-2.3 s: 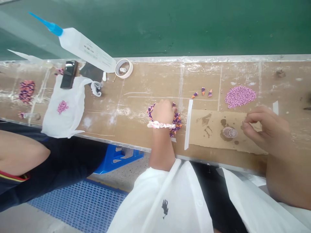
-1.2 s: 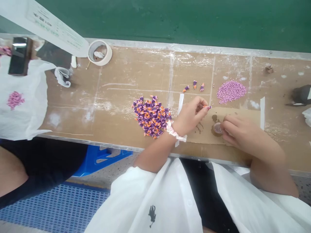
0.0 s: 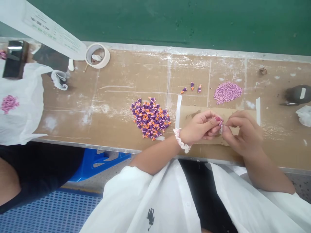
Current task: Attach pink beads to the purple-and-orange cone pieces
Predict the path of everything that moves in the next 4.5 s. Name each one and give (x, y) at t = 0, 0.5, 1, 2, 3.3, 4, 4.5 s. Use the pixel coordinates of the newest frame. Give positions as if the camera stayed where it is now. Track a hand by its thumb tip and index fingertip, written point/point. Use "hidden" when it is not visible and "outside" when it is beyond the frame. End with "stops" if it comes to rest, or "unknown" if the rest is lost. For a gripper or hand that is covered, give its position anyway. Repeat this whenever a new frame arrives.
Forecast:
purple-and-orange cone piece: (221, 124) (220, 125) (219, 122) (178, 89) stops
small pink bead: hidden hidden hidden (208, 103) (222, 114) (226, 119) (232, 118)
left hand: (226, 118)/(219, 124) (227, 122)/(218, 126) (224, 117)/(216, 122) (203, 100)/(207, 100) (225, 114)/(220, 117) (223, 122)/(225, 119) (153, 98)/(149, 105)
right hand: (223, 124)/(226, 129) (222, 128)/(224, 131) (222, 125)/(223, 127) (214, 104)/(210, 107) (222, 115)/(225, 117) (226, 120)/(228, 124) (232, 119)/(233, 123)

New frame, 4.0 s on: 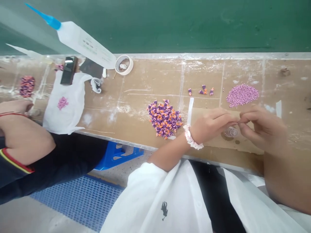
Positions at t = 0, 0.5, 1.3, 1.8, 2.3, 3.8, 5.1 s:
purple-and-orange cone piece: hidden hidden (199, 95) (230, 123) (233, 126) hidden (206, 91)
small pink bead: (239, 122) (245, 121) (241, 124) (238, 126) (235, 127) hidden hidden
small pink bead: hidden hidden hidden hidden hidden (244, 102) (238, 121)
left hand: (235, 125)/(238, 122) (167, 99)/(163, 107) (201, 94)/(198, 99) (237, 119)/(227, 123) (241, 122)/(230, 126) (213, 98)/(215, 94) (239, 121)/(237, 124)
right hand: (239, 123)/(241, 126) (247, 123)/(247, 126) (235, 134)/(240, 141) (239, 127)/(242, 132) (235, 129)/(238, 134) (245, 103)/(242, 105) (236, 126)/(240, 122)

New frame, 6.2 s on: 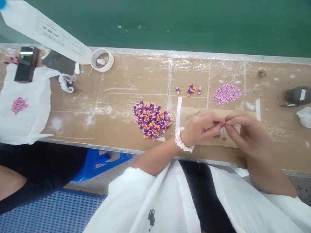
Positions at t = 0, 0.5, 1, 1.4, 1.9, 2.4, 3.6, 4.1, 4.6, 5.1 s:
purple-and-orange cone piece: hidden hidden hidden hidden hidden hidden (199, 99) (207, 109) (220, 122) (221, 125)
left hand: (223, 126)/(224, 127) (223, 128)/(224, 129) (224, 130)/(226, 129) (226, 131)/(227, 129) (162, 112)/(162, 111) (169, 108)/(168, 110) (203, 99)/(201, 102) (213, 106)/(205, 111) (224, 118)/(217, 122) (226, 120)/(219, 125)
right hand: (225, 127)/(227, 128) (225, 128)/(228, 130) (226, 127)/(229, 131) (228, 129)/(232, 133) (235, 124)/(239, 131) (280, 106)/(281, 114) (224, 131)/(231, 137) (224, 129)/(229, 135) (228, 124)/(232, 129) (224, 126)/(227, 131)

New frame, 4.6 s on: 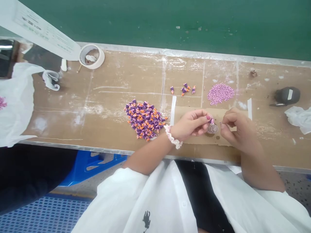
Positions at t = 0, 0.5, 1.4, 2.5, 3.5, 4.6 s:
purple-and-orange cone piece: (213, 121) (214, 124) (211, 123) (190, 89) stops
small pink bead: (221, 123) (216, 126) (213, 124) hidden hidden hidden
small pink bead: hidden hidden hidden (229, 98) (215, 120) (217, 122)
left hand: (216, 117)/(211, 122) (218, 120)/(212, 124) (215, 120)/(208, 123) (204, 107)/(203, 105) (217, 121)/(215, 123) (216, 125)/(215, 125)
right hand: (221, 123)/(224, 128) (217, 125)/(219, 130) (213, 127)/(215, 130) (228, 98)/(228, 100) (216, 121)/(216, 122) (219, 123)/(219, 125)

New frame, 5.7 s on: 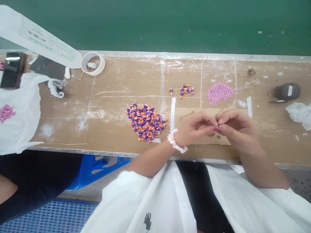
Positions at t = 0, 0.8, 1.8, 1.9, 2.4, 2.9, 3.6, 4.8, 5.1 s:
left hand: (218, 131)/(216, 129) (218, 132)/(212, 130) (218, 135)/(217, 135) (216, 134)/(216, 135) (215, 130)/(211, 131) (223, 144)/(222, 143) (226, 143)/(227, 142) (228, 144)/(228, 144) (228, 145)/(229, 147)
right hand: (220, 128)/(221, 127) (216, 132)/(216, 130) (217, 132)/(220, 137) (217, 132)/(219, 136) (241, 119)/(235, 121) (242, 118)/(244, 120) (243, 120)/(245, 120) (251, 123)/(252, 125) (251, 123)/(251, 125)

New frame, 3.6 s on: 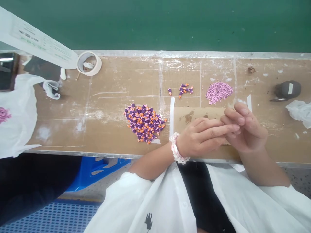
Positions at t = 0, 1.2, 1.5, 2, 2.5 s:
left hand: (226, 144)/(227, 142) (229, 144)/(229, 144) (228, 146)/(229, 147) (226, 147)/(226, 148) (219, 131)/(215, 129)
right hand: (244, 120)/(246, 120) (252, 124)/(253, 125) (252, 124)/(251, 124) (248, 124)/(248, 126) (217, 132)/(219, 130)

